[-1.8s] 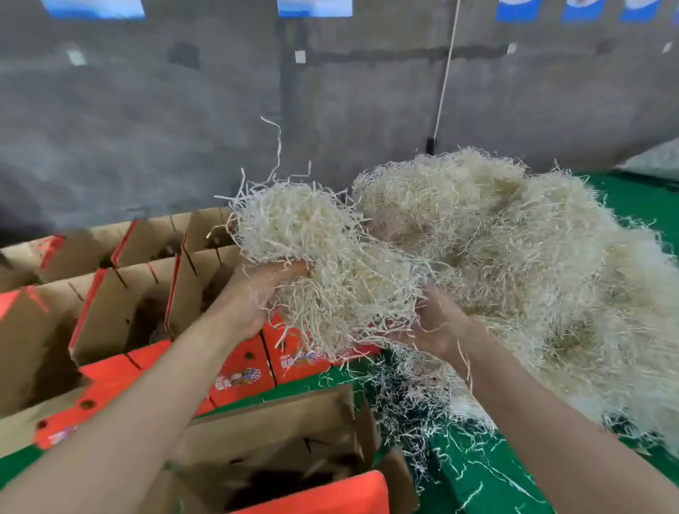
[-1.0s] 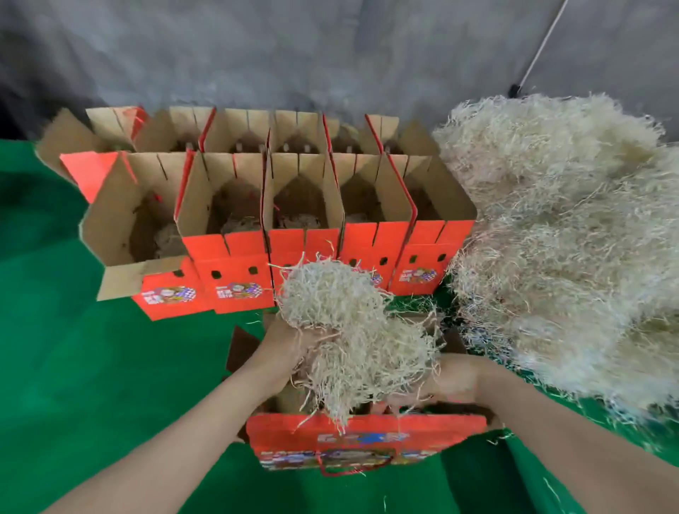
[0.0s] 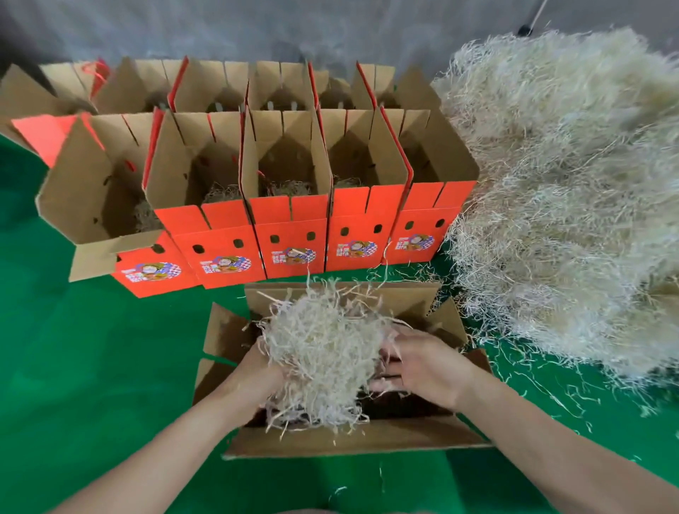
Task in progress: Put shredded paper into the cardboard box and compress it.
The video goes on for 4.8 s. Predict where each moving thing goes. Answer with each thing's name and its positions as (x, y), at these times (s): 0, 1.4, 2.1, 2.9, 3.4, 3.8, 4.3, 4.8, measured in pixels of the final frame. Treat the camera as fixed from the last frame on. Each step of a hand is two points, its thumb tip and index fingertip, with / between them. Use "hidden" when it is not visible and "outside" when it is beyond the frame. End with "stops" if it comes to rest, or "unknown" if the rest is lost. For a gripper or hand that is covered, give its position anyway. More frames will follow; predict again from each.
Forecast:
bunch of shredded paper: (324, 355) (347, 371) (362, 361) (349, 368) (349, 369) (354, 376) (346, 381) (350, 371)
left hand: (299, 368)/(310, 333) (357, 376)/(334, 342) (320, 382)/(324, 342) (320, 328)/(277, 327) (266, 367)/(270, 328) (333, 347)/(330, 310) (342, 359)/(303, 332) (338, 389)/(332, 353)
right hand: (368, 351)/(352, 337) (369, 370)/(363, 354) (388, 357)/(394, 343) (359, 373)/(378, 336) (379, 348)/(394, 339) (338, 362)/(353, 339) (333, 331)/(349, 328) (360, 346)/(373, 321)

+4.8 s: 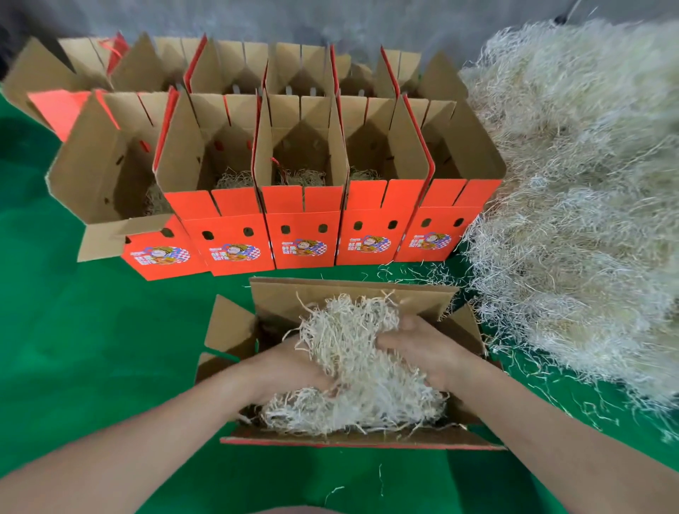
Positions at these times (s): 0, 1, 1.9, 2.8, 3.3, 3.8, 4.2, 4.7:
red cardboard fruit box: (350, 373) (350, 373) (350, 373) (350, 373) (350, 373) (350, 373) (350, 373) (318, 341)
bunch of shredded paper: (355, 373) (353, 385) (343, 386) (333, 384) (334, 384) (333, 385) (329, 381) (333, 349)
left hand: (342, 391)/(338, 352) (339, 385)/(329, 349) (310, 385)/(315, 383) (268, 422)/(269, 419) (270, 386)/(290, 363) (258, 400)/(260, 401) (288, 381)/(285, 383) (288, 352)/(266, 376)
right hand: (368, 348)/(383, 322) (374, 377)/(394, 334) (379, 387)/(376, 390) (387, 387)/(376, 381) (386, 414)/(371, 417) (398, 408)/(395, 399) (388, 368)/(367, 355) (350, 314)/(331, 270)

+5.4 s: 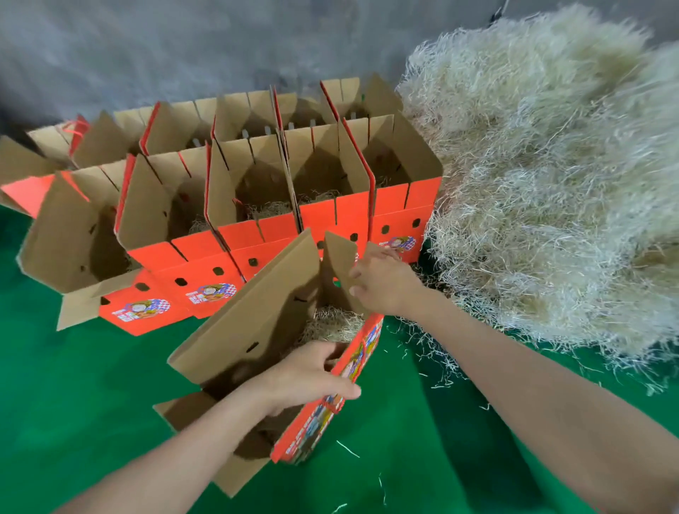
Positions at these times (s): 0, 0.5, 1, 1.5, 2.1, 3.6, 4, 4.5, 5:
red cardboard fruit box: (292, 355) (294, 336) (291, 340) (262, 330) (240, 346) (363, 45) (393, 71) stops
bunch of shredded paper: (329, 329) (313, 305) (322, 306) (260, 352) (239, 367) hidden hidden hidden hidden
left hand: (361, 395)/(354, 378) (342, 347)/(341, 332) (318, 354)/(326, 354) (147, 331)/(191, 320) (188, 367)/(177, 320) outside/(321, 11) (336, 78)/(329, 89) (277, 125)/(265, 114) (119, 194)/(143, 199)
right hand: (354, 286)/(354, 278) (343, 375)/(351, 368) (389, 329)/(391, 327) (339, 268)/(340, 260) (312, 321)/(282, 302) outside (376, 81)/(377, 56) (364, 92)/(359, 73) (222, 122)/(230, 142)

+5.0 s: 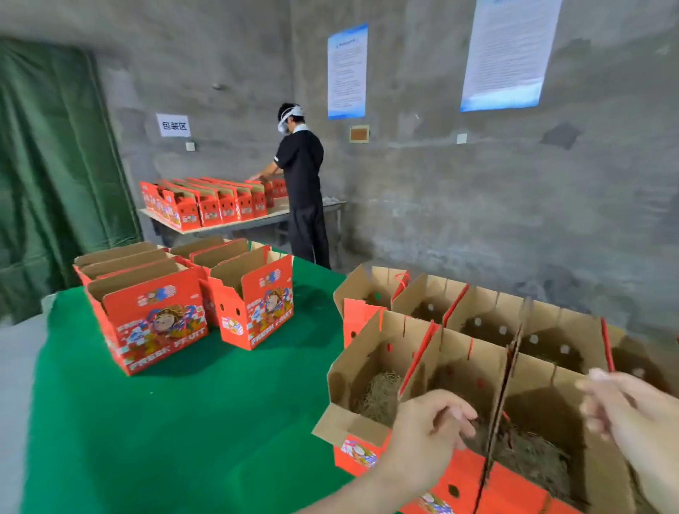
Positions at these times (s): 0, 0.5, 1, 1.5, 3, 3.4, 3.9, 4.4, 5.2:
red cardboard fruit box: (253, 297) (253, 297) hidden hidden outside outside hidden hidden hidden

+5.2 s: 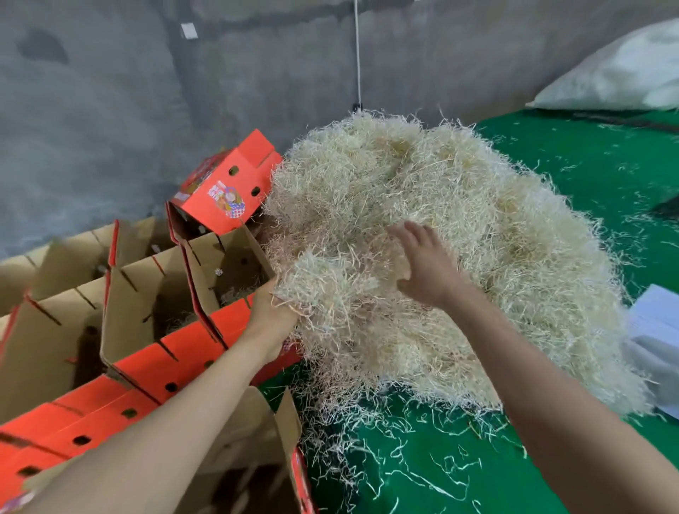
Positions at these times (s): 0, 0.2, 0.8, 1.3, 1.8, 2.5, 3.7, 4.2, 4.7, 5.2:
bunch of shredded paper: (324, 291) (317, 283) (303, 280) (304, 269) (295, 289) (296, 278) (254, 274) (255, 257) (262, 253) (240, 243)
left hand: (308, 304)/(295, 270) (303, 301)/(293, 278) (282, 273)/(292, 271) (316, 289)/(322, 295) (306, 291)/(292, 287) (302, 271)/(307, 268) (248, 255)/(259, 253) (255, 236)/(269, 232) (261, 231)/(265, 228) (235, 206)/(249, 205)
right hand: (403, 278)/(386, 225) (368, 300)/(356, 277) (388, 305)/(379, 267) (332, 279)/(330, 250) (367, 269)/(342, 229) (342, 288)/(330, 266) (400, 337)/(411, 301) (294, 326)/(309, 267) (406, 338)/(405, 309) (300, 348)/(315, 277)

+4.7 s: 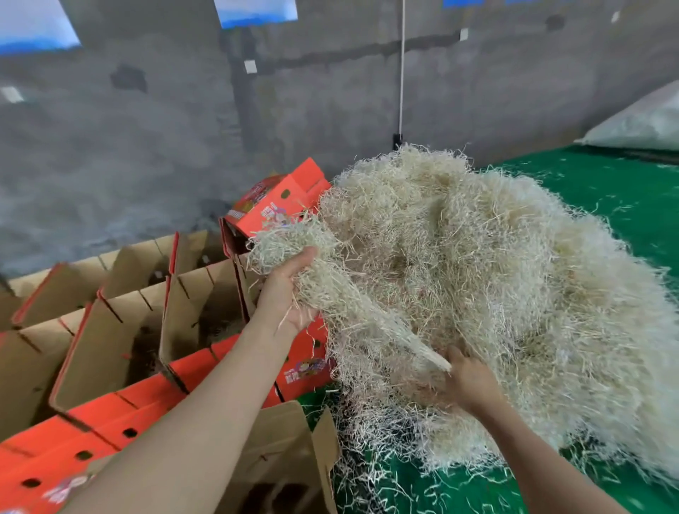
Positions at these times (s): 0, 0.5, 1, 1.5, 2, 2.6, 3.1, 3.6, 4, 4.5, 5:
bunch of shredded paper: (313, 273) (298, 263) (375, 325) (270, 224) (70, 310) (148, 510) (185, 493) (197, 509) (200, 510) (202, 507) outside
left hand: (319, 253)/(323, 251) (300, 230)/(312, 230) (363, 355)/(373, 309) (290, 244)/(260, 217) (113, 355)/(97, 348) outside/(182, 474) outside/(135, 469) outside/(158, 474) outside/(165, 487) (150, 493)/(150, 451) (153, 508)/(170, 458)
right hand: (446, 371)/(446, 341) (344, 369)/(359, 301) (396, 306)/(387, 309) (421, 352)/(424, 338) (188, 312)/(185, 286) outside/(147, 474) (240, 491)/(236, 453) (243, 504)/(253, 463) (258, 481)/(277, 432) (222, 495)/(269, 440) (224, 506)/(234, 505)

